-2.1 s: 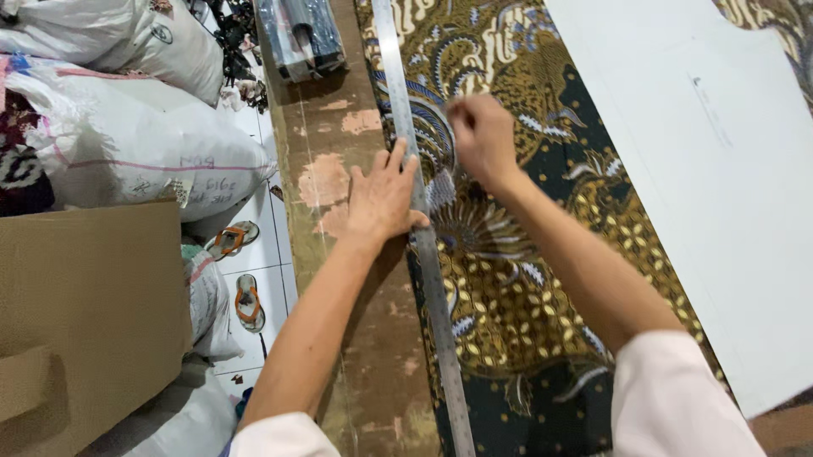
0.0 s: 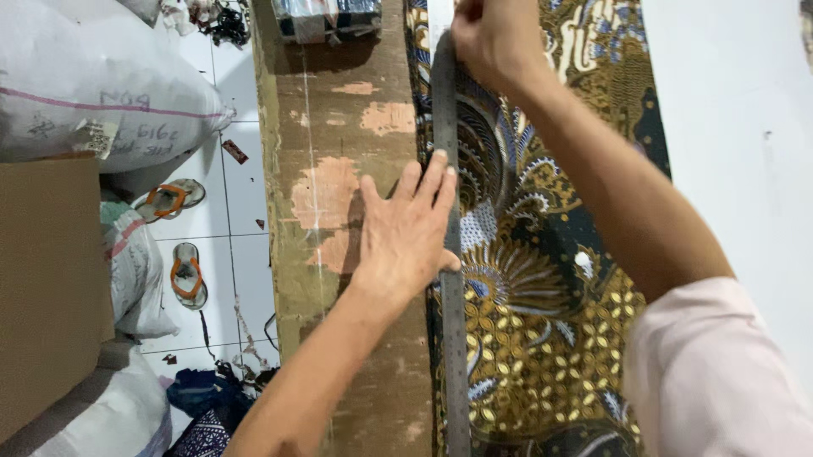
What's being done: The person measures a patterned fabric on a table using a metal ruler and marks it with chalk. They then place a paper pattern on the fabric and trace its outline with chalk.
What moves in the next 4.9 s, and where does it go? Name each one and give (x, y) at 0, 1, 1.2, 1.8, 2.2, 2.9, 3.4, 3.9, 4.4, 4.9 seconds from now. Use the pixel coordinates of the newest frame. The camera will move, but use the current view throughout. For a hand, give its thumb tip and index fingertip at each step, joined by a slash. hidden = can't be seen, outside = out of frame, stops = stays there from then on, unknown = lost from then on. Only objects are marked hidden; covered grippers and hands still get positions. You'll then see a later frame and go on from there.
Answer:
long metal ruler: (448, 203) (456, 332) (458, 365) (458, 416) (464, 444) outside (487, 408) (469, 388) (469, 438) outside
small white chalk: hidden (471, 268) (472, 327) outside outside outside hidden hidden hidden hidden
left hand: (454, 270)/(447, 169) (471, 414)/(452, 319) (457, 425)/(446, 321) (448, 403)/(450, 304) (455, 442)/(435, 414) outside outside outside outside outside
right hand: (464, 9)/(456, 20) (479, 265)/(482, 260) (475, 271)/(477, 270) outside outside outside outside outside outside outside

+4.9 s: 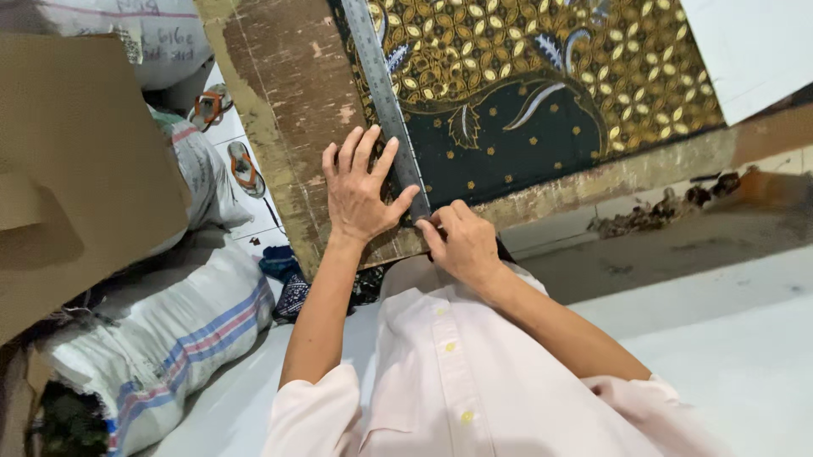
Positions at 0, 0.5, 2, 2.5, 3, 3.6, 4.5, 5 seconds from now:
long metal ruler: (386, 108) (403, 38) (403, 38) outside outside outside outside outside
left hand: (417, 188)/(394, 143) (307, 186)/(303, 154) outside outside outside outside outside outside
right hand: (421, 225)/(436, 226) (463, 193)/(460, 193) unknown

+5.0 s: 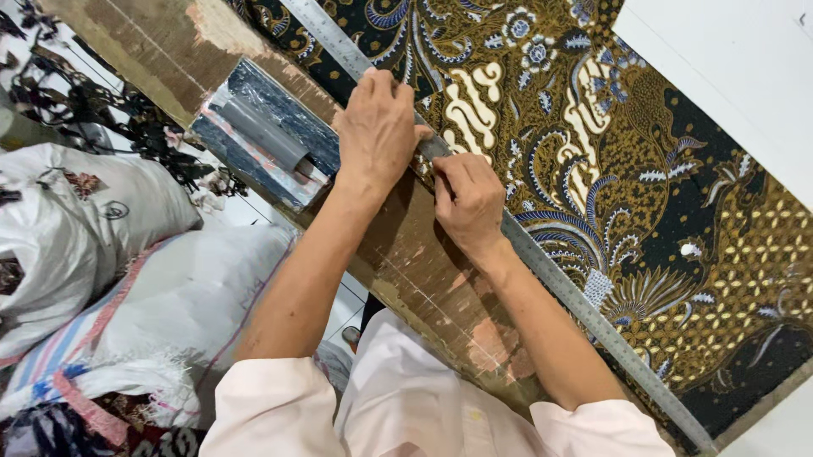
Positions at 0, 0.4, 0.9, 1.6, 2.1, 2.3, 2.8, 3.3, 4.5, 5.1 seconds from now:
long metal ruler: (506, 222) (512, 229) (482, 200) (504, 223) (503, 221) (527, 245) (539, 262) (564, 288) (587, 326) (577, 317)
left hand: (429, 134)/(401, 103) (426, 131)/(402, 108) (443, 149)/(403, 108) (517, 235)/(479, 192) (517, 233)/(482, 192) (561, 267)/(537, 229) (571, 285)/(534, 238) (589, 343)/(613, 326) (627, 355)/(608, 333) (610, 349)/(592, 334)
right hand: (442, 173)/(440, 164) (440, 183)/(440, 172) (487, 232)/(486, 219) (526, 267)/(528, 256) (589, 322)/(592, 317) (581, 322)/(587, 316) (607, 348)/(612, 341) (622, 363)/(629, 357) (675, 419)/(682, 415) outside

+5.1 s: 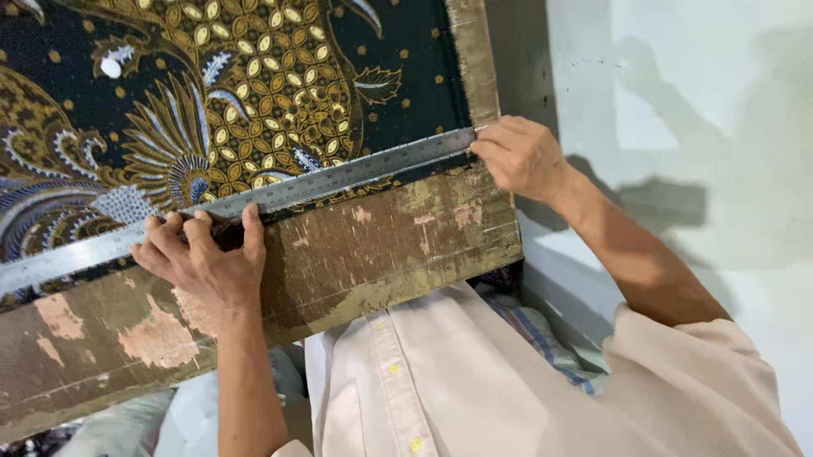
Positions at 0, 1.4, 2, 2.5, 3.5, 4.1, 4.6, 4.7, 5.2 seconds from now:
long metal ruler: (248, 206) (296, 305) (366, 288) (384, 280) (410, 272) stops
dark green and gold batik fabric: (222, 108) (222, 108) (222, 108) (222, 108) (228, 21) (217, 12) (233, 19) stops
left hand: (249, 215)/(212, 231) (400, 270)/(367, 283) (478, 240)/(455, 249) (466, 198)/(459, 205) (438, 160)/(437, 160) (433, 163)/(432, 169) (430, 139)/(440, 154) (430, 136)/(437, 151) (435, 156)/(446, 168)
right hand: (487, 153)/(482, 150) (497, 211)/(497, 210) (493, 100)/(483, 104) (444, 93)/(434, 98) (403, 160)/(402, 152) (362, 68)/(380, 67) (397, 135)/(395, 121) (417, 156)/(401, 132) (391, 93)/(389, 93)

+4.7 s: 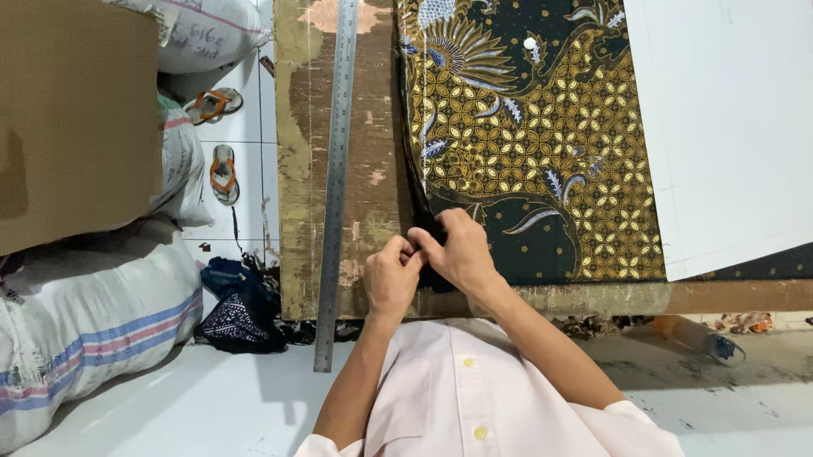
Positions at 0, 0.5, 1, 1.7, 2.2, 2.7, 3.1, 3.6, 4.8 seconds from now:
dark green and gold batik fabric: (527, 140) (528, 139) (528, 139) (530, 150) (524, 154) (526, 161) (528, 172) (528, 172) (531, 183)
left hand: (426, 250)/(412, 253) (410, 250)/(396, 258) (404, 239)/(403, 238) (436, 248)/(427, 247) (404, 257)/(396, 248) (405, 264)/(398, 254) (404, 269)/(401, 259) (405, 270)/(398, 260) (400, 240)/(408, 234)
right hand: (418, 231)/(439, 224) (468, 224)/(467, 224) (433, 241)/(430, 238) (434, 220)/(443, 238) (474, 213)/(486, 235) (443, 220)/(447, 224) (403, 231)/(420, 229) (450, 220)/(456, 220) (493, 214)/(494, 219)

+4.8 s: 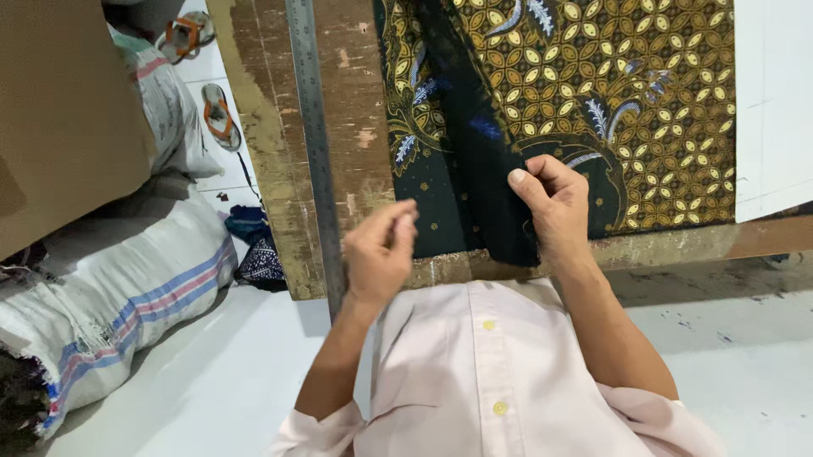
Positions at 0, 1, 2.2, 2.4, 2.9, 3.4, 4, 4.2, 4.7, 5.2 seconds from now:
small white chalk: hidden (476, 196) (394, 159) (396, 166) hidden hidden hidden hidden hidden hidden
dark green and gold batik fabric: (565, 121) (559, 130) (558, 125) (558, 120) (550, 85) (564, 65) (565, 18) outside outside outside
left hand: (401, 217)/(411, 208) (418, 223)/(416, 212) (495, 230)/(486, 228) (494, 229)/(491, 220) (487, 227)/(489, 191) (424, 159)/(419, 129) (403, 133)/(401, 123) (406, 129)/(406, 119) outside outside
right hand: (514, 177)/(515, 182) (480, 196)/(472, 184) (398, 158)/(399, 151) (400, 161)/(399, 155) (492, 118)/(486, 113) (499, 143)/(510, 143) (413, 167)/(424, 161) (418, 166)/(423, 155) (456, 149)/(469, 145) (514, 141)/(527, 153)

